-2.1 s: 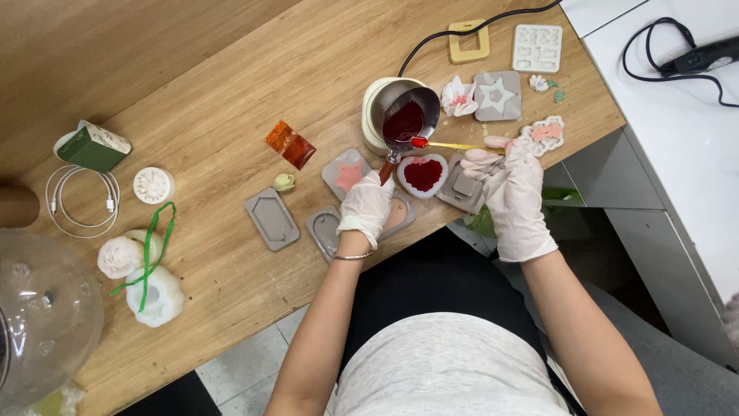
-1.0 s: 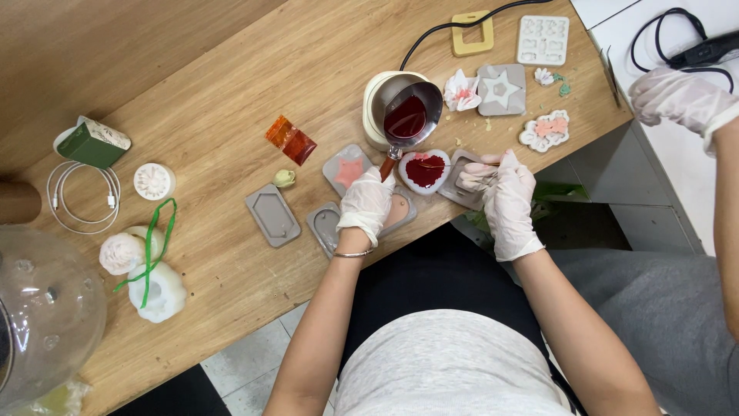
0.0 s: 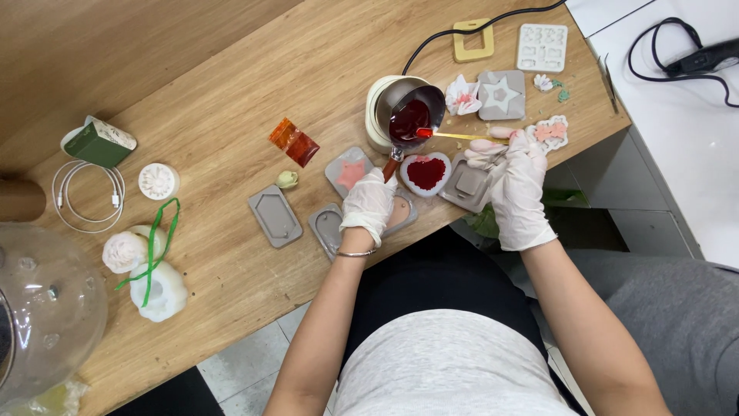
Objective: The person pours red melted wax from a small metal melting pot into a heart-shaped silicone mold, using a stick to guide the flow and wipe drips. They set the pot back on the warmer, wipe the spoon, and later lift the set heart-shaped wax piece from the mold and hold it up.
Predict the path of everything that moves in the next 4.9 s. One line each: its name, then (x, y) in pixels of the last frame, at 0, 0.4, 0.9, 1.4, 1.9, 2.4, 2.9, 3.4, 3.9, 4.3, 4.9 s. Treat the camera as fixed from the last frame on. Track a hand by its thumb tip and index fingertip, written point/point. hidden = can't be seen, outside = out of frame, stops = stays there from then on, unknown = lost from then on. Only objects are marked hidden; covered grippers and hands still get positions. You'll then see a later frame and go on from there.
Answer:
long thin gold spoon: (463, 136) (466, 167) (462, 166) (465, 169) (454, 129) (462, 141) (464, 171) (468, 169) (459, 130) (458, 137) (464, 173)
right hand: (521, 131)/(497, 131) (517, 156)/(494, 161) (510, 155)/(488, 161) (515, 155)/(494, 162) (501, 127)/(478, 127) (522, 138)/(498, 138) (511, 161)/(490, 164) (525, 148)/(498, 160) (515, 125)/(488, 127) (516, 132)/(489, 132) (514, 162)/(489, 167)

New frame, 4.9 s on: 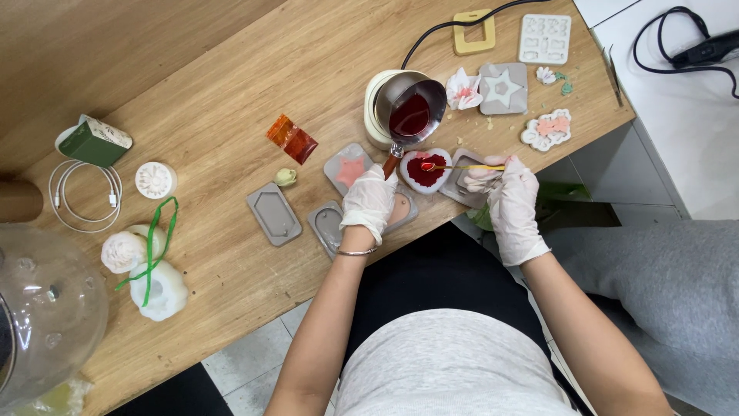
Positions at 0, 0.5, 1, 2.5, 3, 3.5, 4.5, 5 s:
long thin gold spoon: (464, 168) (466, 160) (470, 124) (471, 164) (483, 160) (454, 132) (457, 172) (474, 160)
right hand: (516, 156)/(490, 161) (516, 146)/(491, 154) (532, 120)/(504, 121) (520, 158)/(500, 160) (542, 158)/(516, 159) (504, 129)/(483, 129) (502, 160)/(479, 167) (522, 144)/(499, 151)

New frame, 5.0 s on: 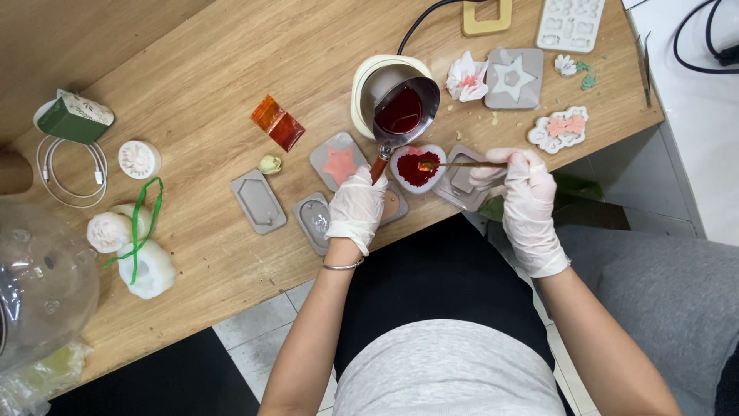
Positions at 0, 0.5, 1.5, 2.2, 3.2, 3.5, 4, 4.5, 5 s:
small metal melting pot with wooden handle: (403, 107) (401, 110) (400, 106) (402, 107) (403, 101) (405, 103) (408, 95) stops
long thin gold spoon: (464, 165) (451, 124) (437, 161) (452, 168) (454, 131) (459, 162) (450, 150) (441, 144) (441, 131)
right hand: (517, 153)/(492, 157) (499, 120)/(477, 119) (480, 150)/(460, 155) (485, 164)/(472, 162) (522, 125)/(494, 125) (521, 146)/(494, 152) (485, 113)/(474, 128) (457, 111)/(456, 124) (471, 84)/(470, 103)

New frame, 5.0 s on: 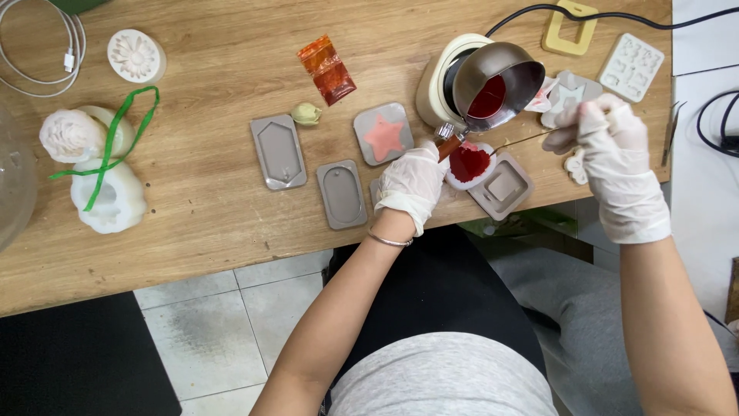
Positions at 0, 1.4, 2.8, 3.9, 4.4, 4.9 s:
small metal melting pot with wooden handle: (498, 87) (490, 95) (491, 104) (494, 135) stops
long thin gold spoon: (528, 139) (522, 178) (520, 188) (526, 187) stops
left hand: (449, 156)/(430, 159) (453, 161)/(434, 157) (457, 168)/(444, 159) (448, 184)/(425, 179) stops
right hand: (587, 102)/(571, 121) (598, 175)/(564, 177) (590, 190)/(557, 190) (595, 190)/(565, 190) stops

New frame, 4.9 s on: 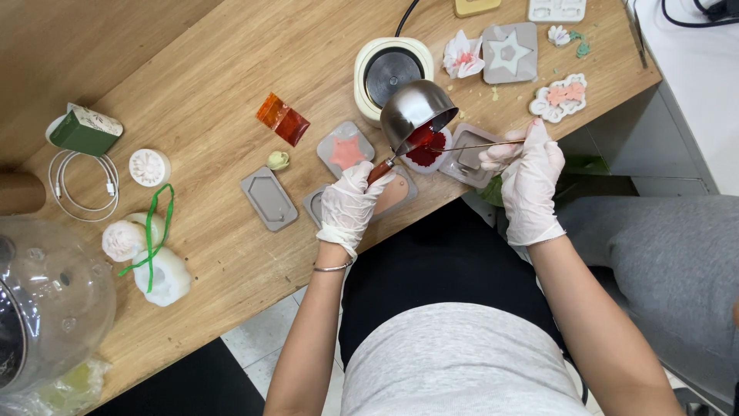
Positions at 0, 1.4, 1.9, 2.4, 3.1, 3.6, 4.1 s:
small metal melting pot with wooden handle: (417, 117) (406, 99) (403, 92) (404, 91) (394, 94) (395, 92) (401, 88)
long thin gold spoon: (476, 146) (494, 132) (463, 108) (460, 116) (467, 149) (469, 155) (451, 114)
right hand: (542, 123)/(516, 135) (575, 121)/(540, 134) (531, 112)/(503, 111) (520, 108)/(491, 111) (526, 143)/(503, 146) (524, 182)/(510, 171) (516, 117)/(492, 120)

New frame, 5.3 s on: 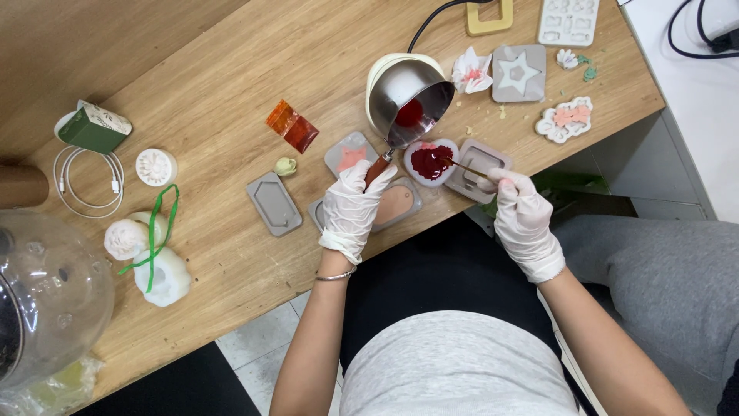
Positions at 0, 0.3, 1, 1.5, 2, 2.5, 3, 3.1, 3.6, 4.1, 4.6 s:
small metal melting pot with wooden handle: (410, 103) (412, 99) (425, 100) (415, 98) (414, 96) (417, 95) (428, 97) (426, 97) (416, 99) (404, 98) (408, 95)
long thin gold spoon: (469, 169) (485, 158) (469, 130) (485, 147) (466, 168) (485, 145) (473, 132) (471, 133) (490, 152) (464, 170) (473, 137)
left hand: (393, 171)/(379, 174) (393, 171)/(380, 170) (403, 172)/(387, 174) (397, 169)/(382, 169) (393, 169)/(379, 168) (397, 172)/(383, 172) (406, 175)/(394, 170) (405, 175)/(392, 172) (399, 173)/(385, 173) (388, 171)/(374, 172) (392, 172)/(380, 172)
right hand: (502, 181)/(493, 174) (548, 171)/(527, 165) (537, 130)/(507, 131) (560, 144)/(527, 146) (497, 182)/(491, 174) (555, 169)/(533, 156) (541, 140)/(513, 135) (543, 136)/(512, 136) (569, 152)/(534, 152) (492, 189)/(486, 179) (552, 162)/(526, 154)

